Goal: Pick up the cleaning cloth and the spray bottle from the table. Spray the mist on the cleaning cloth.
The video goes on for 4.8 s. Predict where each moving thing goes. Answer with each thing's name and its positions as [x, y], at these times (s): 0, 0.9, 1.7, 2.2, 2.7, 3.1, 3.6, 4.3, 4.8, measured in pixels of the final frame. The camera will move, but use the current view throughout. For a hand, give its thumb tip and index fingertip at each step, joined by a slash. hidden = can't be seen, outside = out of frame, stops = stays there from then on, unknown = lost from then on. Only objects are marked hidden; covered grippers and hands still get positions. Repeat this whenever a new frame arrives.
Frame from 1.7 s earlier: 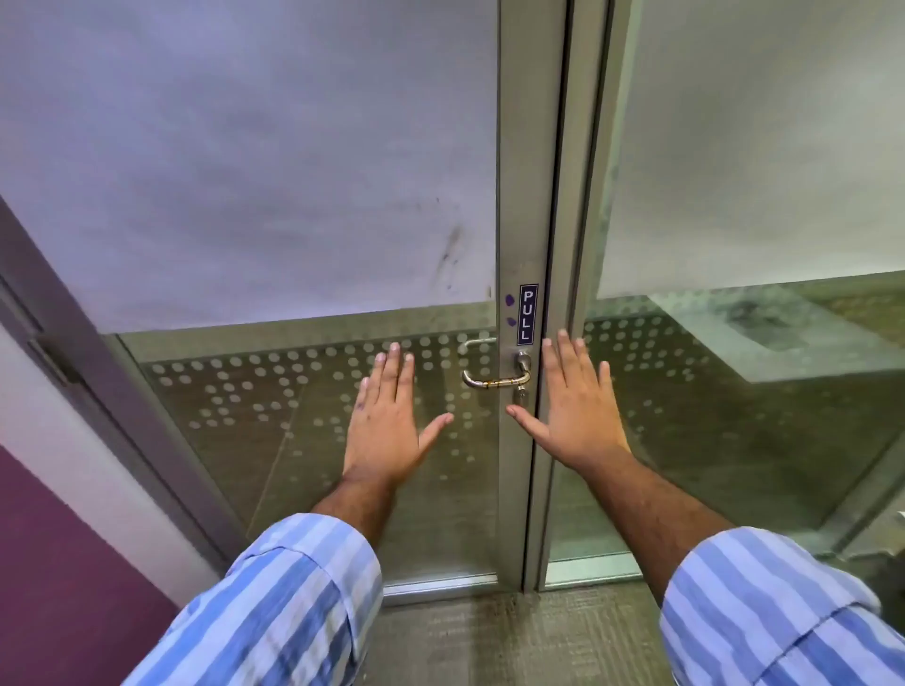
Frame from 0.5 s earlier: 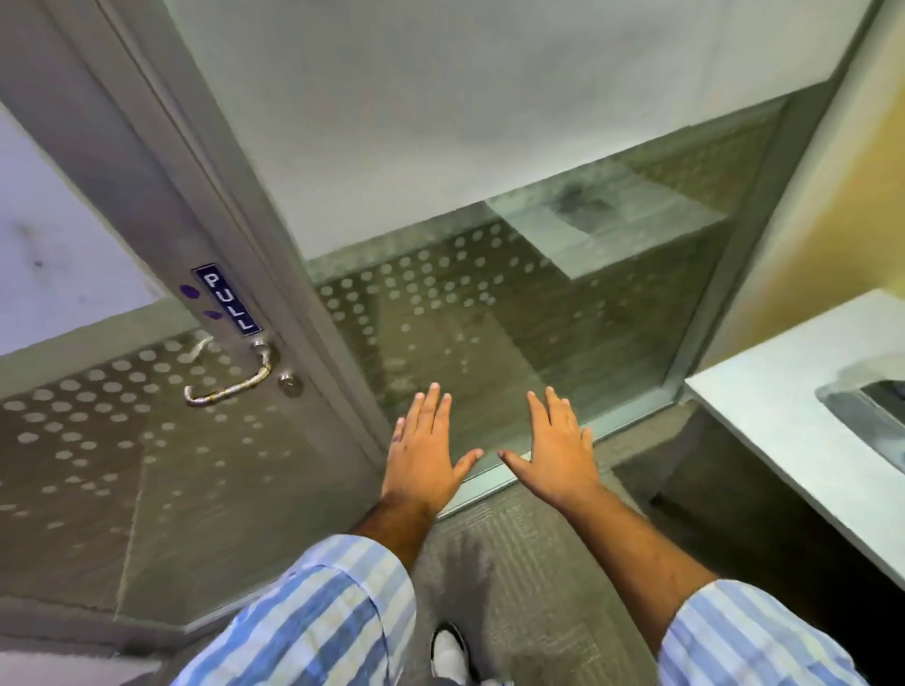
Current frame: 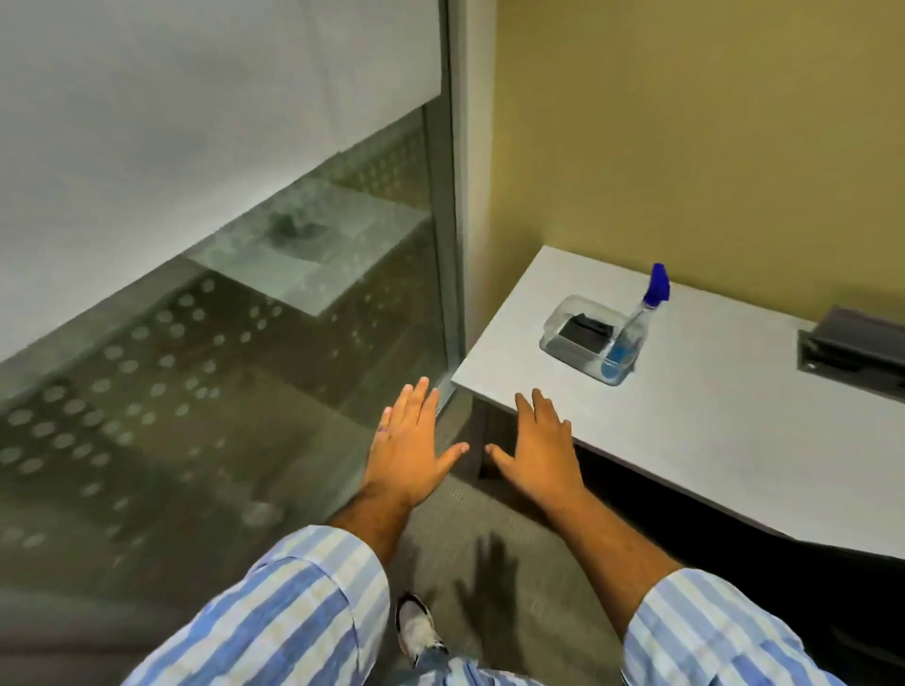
dark grey cleaning cloth: [585, 332] [585, 332] [593, 336] [554, 276] [451, 318] [402, 332] [406, 337] [487, 325] [502, 334]
clear spray bottle with blue trigger head: [633, 330] [633, 330] [640, 311] [649, 264] [532, 319] [484, 349] [498, 378] [664, 283] [640, 307]
left hand: [467, 432]/[434, 378] [574, 327]/[555, 314] [586, 318]/[574, 322] [566, 267]/[553, 278] [417, 289]/[460, 300] [357, 307]/[404, 312] [356, 311]/[404, 316] [439, 302]/[475, 304] [452, 318]/[488, 315]
right hand: [489, 440]/[523, 389] [630, 327]/[663, 325] [628, 292]/[632, 287] [627, 236]/[617, 246] [486, 295]/[482, 284] [427, 323]/[427, 316] [446, 358]/[447, 352] [663, 254]/[669, 240] [627, 290]/[635, 272]

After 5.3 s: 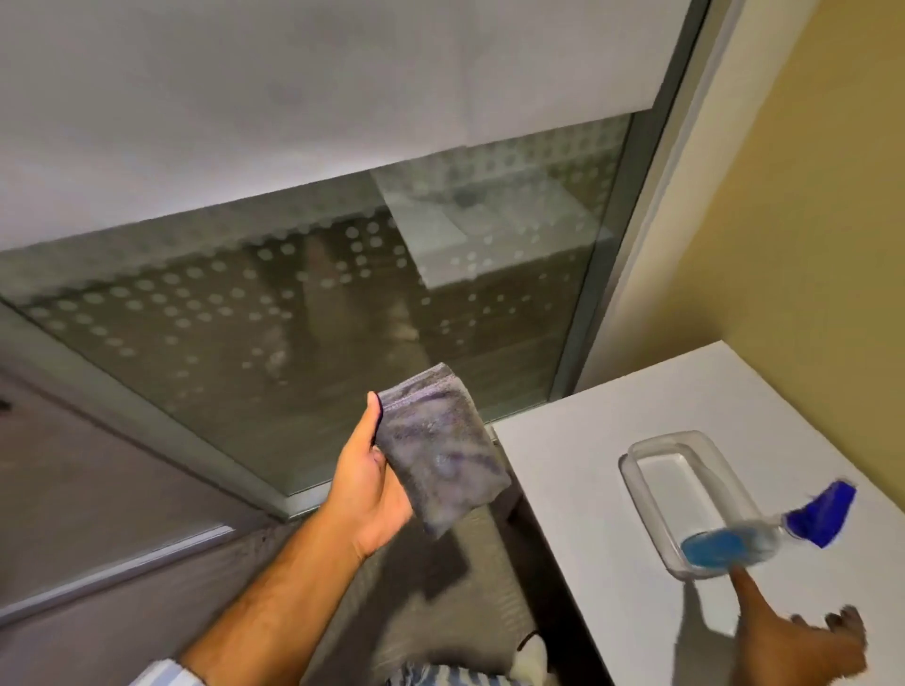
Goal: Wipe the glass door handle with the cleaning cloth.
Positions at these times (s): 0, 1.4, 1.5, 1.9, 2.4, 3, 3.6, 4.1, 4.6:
dark grey cleaning cloth: [440, 448] outside outside outside outside outside outside outside outside
left hand: [381, 395]/[443, 409] outside outside outside outside outside outside outside outside
right hand: [722, 559]/[817, 605] outside outside outside outside outside outside outside outside

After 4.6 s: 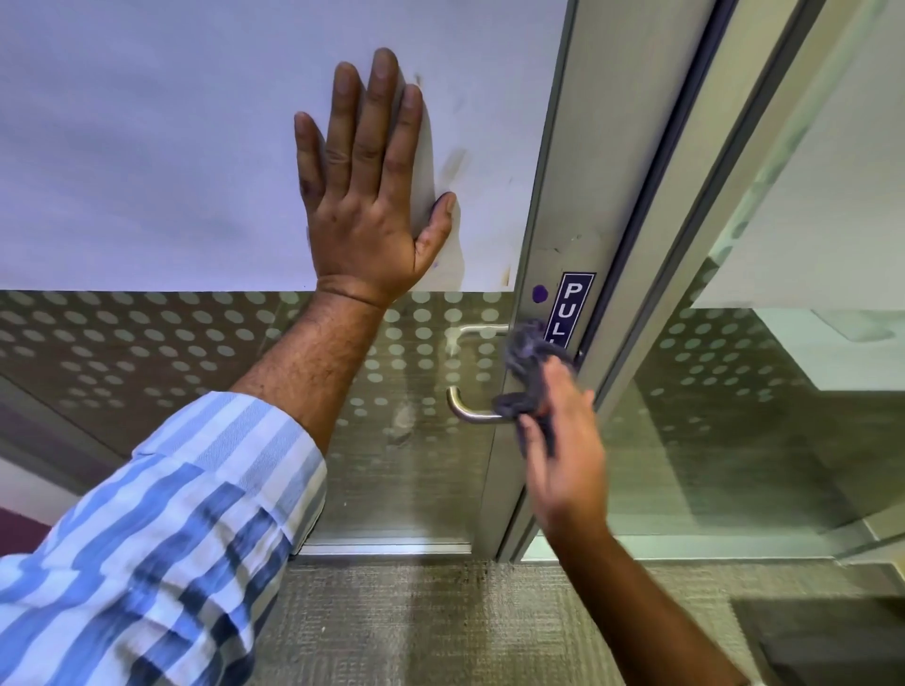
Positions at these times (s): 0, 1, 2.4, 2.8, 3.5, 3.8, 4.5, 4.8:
dark grey cleaning cloth: [532, 379] [510, 397] [546, 278] [523, 355] [590, 264] [495, 363] [595, 324] [572, 263]
right hand: [522, 414]/[548, 360] [528, 416]/[516, 402] [514, 333]/[544, 264] [523, 404]/[517, 346] [563, 341]/[581, 278] [509, 416]/[482, 369] [648, 336]/[634, 296] [578, 334]/[574, 278]

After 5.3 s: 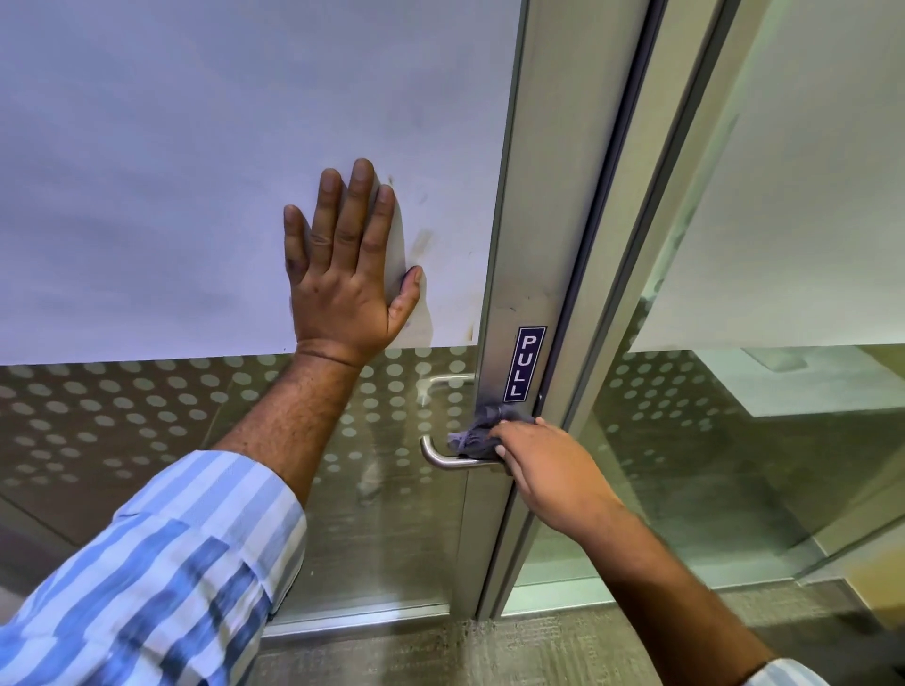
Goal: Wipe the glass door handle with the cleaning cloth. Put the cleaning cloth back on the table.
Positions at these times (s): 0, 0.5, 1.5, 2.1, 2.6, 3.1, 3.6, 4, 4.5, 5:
dark grey cleaning cloth: [491, 431] [503, 563] [618, 643] outside outside outside outside outside outside outside
left hand: [406, 256]/[368, 183] [406, 267]/[373, 186] [567, 631]/[585, 626] outside/[893, 678] outside outside outside outside outside outside
right hand: [503, 444]/[491, 438] [535, 541]/[509, 537] [680, 638]/[627, 613] outside outside outside outside outside outside outside

